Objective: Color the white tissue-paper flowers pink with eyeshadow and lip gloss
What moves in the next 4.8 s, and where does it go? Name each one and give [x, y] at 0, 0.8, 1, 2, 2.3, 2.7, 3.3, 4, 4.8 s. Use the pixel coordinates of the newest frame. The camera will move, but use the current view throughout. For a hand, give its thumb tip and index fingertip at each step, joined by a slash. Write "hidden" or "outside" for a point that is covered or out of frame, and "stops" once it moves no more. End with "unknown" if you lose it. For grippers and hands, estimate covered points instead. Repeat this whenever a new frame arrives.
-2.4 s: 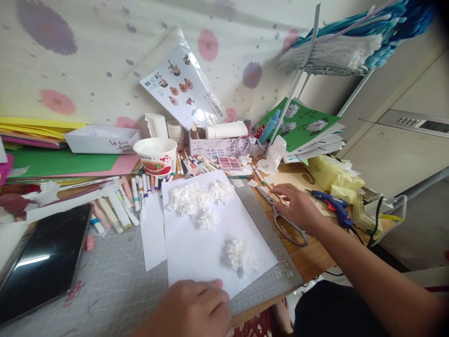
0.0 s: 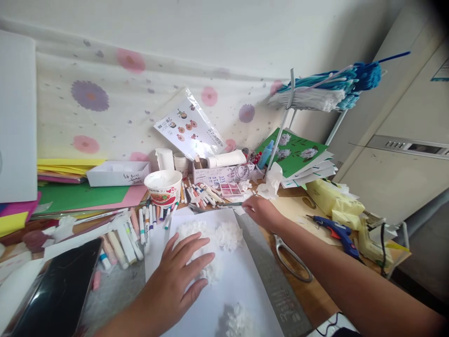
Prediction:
white paper sheet with tissue flowers: [214, 281] [215, 293] stops
pink eyeshadow palette: [230, 189] [229, 192] [232, 184] [139, 226] [127, 222] [130, 224] [145, 229] [159, 250] [169, 245]
left hand: [199, 274]/[213, 262] [189, 262]/[200, 258] [190, 259]/[195, 248] [111, 220]/[146, 208] [93, 217]/[131, 202] [96, 217]/[135, 204] [116, 220]/[153, 211] [146, 238]/[172, 232] [147, 232]/[190, 230]
right hand: [241, 214]/[241, 207] [228, 193]/[229, 190] [226, 188]/[226, 184] [160, 179]/[161, 174] [183, 214]/[182, 208] [190, 204]/[191, 199] [158, 183]/[158, 174] [169, 274]/[163, 261] [235, 203]/[236, 198]

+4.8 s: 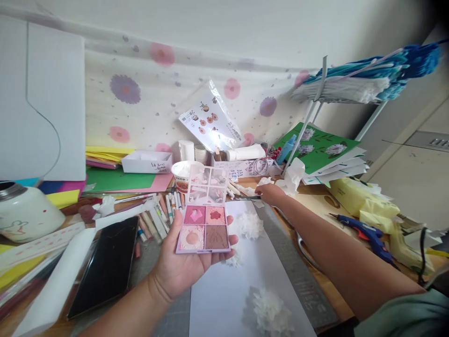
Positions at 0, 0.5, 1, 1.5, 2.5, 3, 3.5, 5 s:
pink eyeshadow palette: [204, 223] [205, 221] [204, 221] [204, 220] [199, 217] [219, 232] [227, 248] [181, 206]
green-handled brush: [251, 197] [266, 188] [281, 178] [299, 166] [329, 191] [310, 209] [259, 219] [245, 192]
left hand: [184, 209]/[221, 211] [189, 209]/[219, 208] [190, 210]/[216, 207] [188, 208]/[215, 204] [186, 205]/[204, 196] [201, 214]/[231, 219] [207, 223]/[241, 233] [159, 198]/[189, 191]
right hand: [255, 195]/[254, 189] [267, 194]/[267, 188] unknown

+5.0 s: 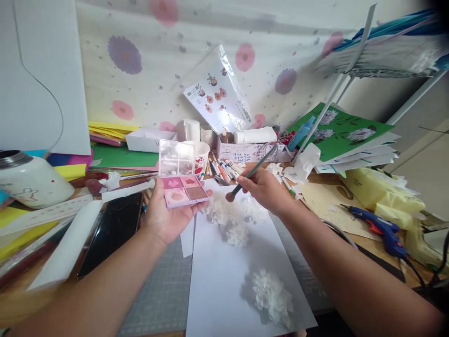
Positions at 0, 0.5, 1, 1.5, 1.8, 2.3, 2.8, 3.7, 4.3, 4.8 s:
pink eyeshadow palette: [182, 185] [181, 187] [181, 188] [181, 188] [182, 188] [182, 189] [182, 186] [207, 202] [184, 187] [183, 187]
green-handled brush: [251, 173] [241, 177] [236, 179] [232, 186] [235, 187] [240, 182] [234, 186] [242, 192] [238, 191] [232, 183]
left hand: [159, 174]/[191, 171] [159, 175]/[188, 173] [161, 178]/[188, 178] [164, 177]/[189, 177] [163, 176]/[189, 177] [164, 177]/[191, 178] [165, 176]/[192, 176] [187, 185]/[218, 188] [165, 176]/[192, 176] [166, 175]/[193, 176]
right hand: [236, 179]/[239, 186] [230, 188]/[232, 193] [225, 187]/[225, 196] [222, 193]/[224, 199] [228, 192]/[230, 199] [230, 191]/[232, 199] [227, 191]/[231, 196] [231, 200]/[221, 207] [236, 200]/[230, 200] [227, 190]/[228, 193]

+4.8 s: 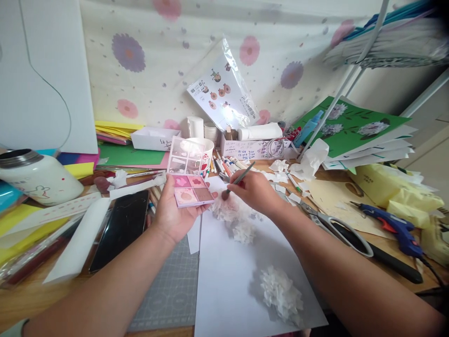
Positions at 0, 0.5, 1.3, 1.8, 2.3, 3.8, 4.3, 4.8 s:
pink eyeshadow palette: [190, 183] [190, 183] [203, 189] [215, 200] [215, 199] [196, 184] stops
green-handled brush: [239, 180] [242, 179] [254, 164] [244, 178] [245, 177] [247, 184] [241, 183] [239, 185]
left hand: [172, 172]/[199, 173] [171, 172]/[197, 173] [184, 173]/[212, 173] [196, 182]/[226, 186] [198, 182]/[225, 188] [173, 173]/[205, 169] stops
right hand: [233, 187]/[234, 190] [237, 186]/[238, 190] [241, 163]/[244, 169] [231, 188]/[229, 187] [236, 185]/[231, 183] [242, 193]/[239, 196] [239, 191]/[237, 194] [237, 193]/[235, 195]

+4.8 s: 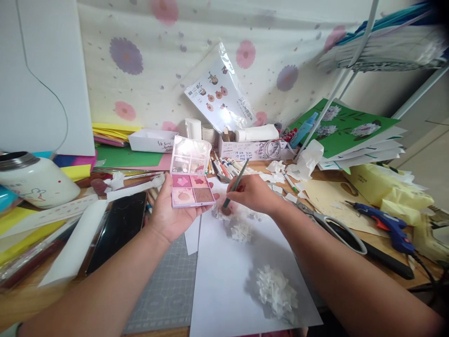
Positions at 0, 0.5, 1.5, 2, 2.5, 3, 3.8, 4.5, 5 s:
white paper sheet with tissue flowers: [249, 257] [249, 257] [249, 257] [249, 257] [229, 251] stops
pink eyeshadow palette: [192, 184] [205, 193] [191, 182] [184, 178] [180, 177] [172, 187] [173, 185] [216, 202] [216, 202]
green-handled brush: [236, 185] [251, 166] [236, 180] [241, 179] [231, 175] [217, 171] [226, 176] [278, 183] [273, 189]
left hand: [169, 173]/[199, 169] [184, 178]/[215, 177] [168, 170]/[197, 166] [160, 167]/[191, 162] [154, 167]/[186, 165] [153, 180]/[179, 175] [151, 179]/[178, 175] [196, 183]/[227, 185] [198, 185]/[227, 186]
right hand: [234, 194]/[232, 195] [238, 174]/[236, 174] [236, 189]/[233, 191] [236, 190]/[234, 192] [220, 180]/[222, 179] [208, 178]/[211, 176] [218, 179]/[222, 180] [262, 189]/[259, 186] [260, 192]/[256, 194]

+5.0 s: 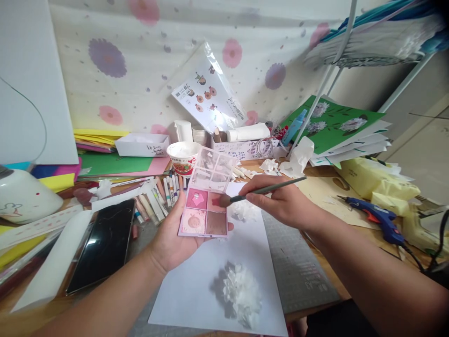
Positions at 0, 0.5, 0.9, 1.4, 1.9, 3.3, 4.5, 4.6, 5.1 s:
pink eyeshadow palette: [205, 207] [178, 191] [177, 191] [176, 190] [198, 200] [172, 187] [192, 196] [198, 201] [202, 203]
green-handled brush: [261, 191] [240, 185] [241, 184] [232, 189] [241, 179] [240, 177] [236, 164] [226, 171] [236, 177]
left hand: [185, 191]/[216, 189] [156, 178]/[183, 172] [158, 177]/[184, 174] [157, 177]/[184, 171] [176, 186]/[206, 185] [148, 175]/[176, 168] [171, 183]/[200, 179] [178, 187]/[206, 183] [184, 189]/[209, 187]
right hand: [248, 194]/[244, 196] [235, 192]/[233, 194] [235, 192]/[234, 195] [226, 197]/[224, 201] [227, 183]/[225, 184] [234, 186]/[232, 191] [225, 160]/[225, 169] [218, 168]/[219, 177] [220, 184]/[217, 186]

